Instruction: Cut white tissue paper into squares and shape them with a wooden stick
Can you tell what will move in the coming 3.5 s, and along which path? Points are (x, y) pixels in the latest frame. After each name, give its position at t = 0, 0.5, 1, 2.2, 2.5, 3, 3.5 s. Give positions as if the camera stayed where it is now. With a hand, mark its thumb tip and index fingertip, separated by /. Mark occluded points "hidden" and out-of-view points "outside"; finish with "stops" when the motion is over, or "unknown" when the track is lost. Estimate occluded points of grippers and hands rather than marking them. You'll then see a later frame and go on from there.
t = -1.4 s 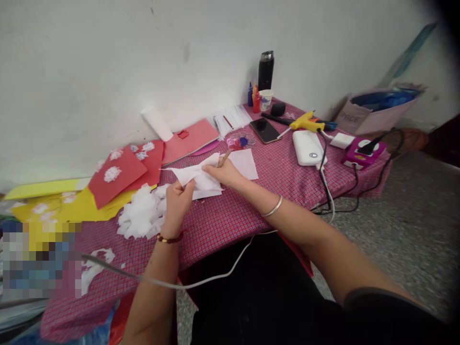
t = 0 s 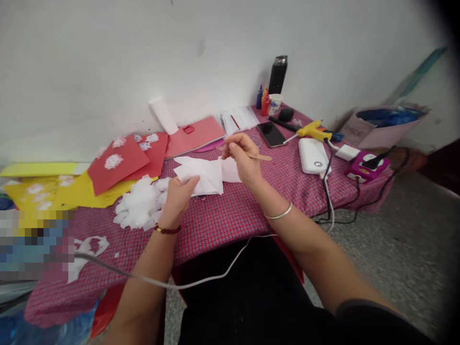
white tissue paper sheet: (201, 175) (190, 173) (192, 174) (196, 176) (196, 176) (197, 172) (193, 181)
thin wooden stick: (248, 155) (214, 171) (216, 171) (215, 174) (214, 174) (216, 168) (216, 167)
left hand: (201, 177)/(200, 173) (202, 178)/(200, 174) (200, 180)/(201, 176) (199, 183)/(198, 176) (200, 184)/(201, 175) (196, 174)/(196, 172) (186, 175)/(184, 170)
right hand: (226, 145)/(221, 145) (200, 176)/(204, 176) (204, 172)/(207, 176) (206, 177)/(209, 177) (208, 177)/(202, 173) (210, 172)/(206, 167) (211, 172)/(205, 166)

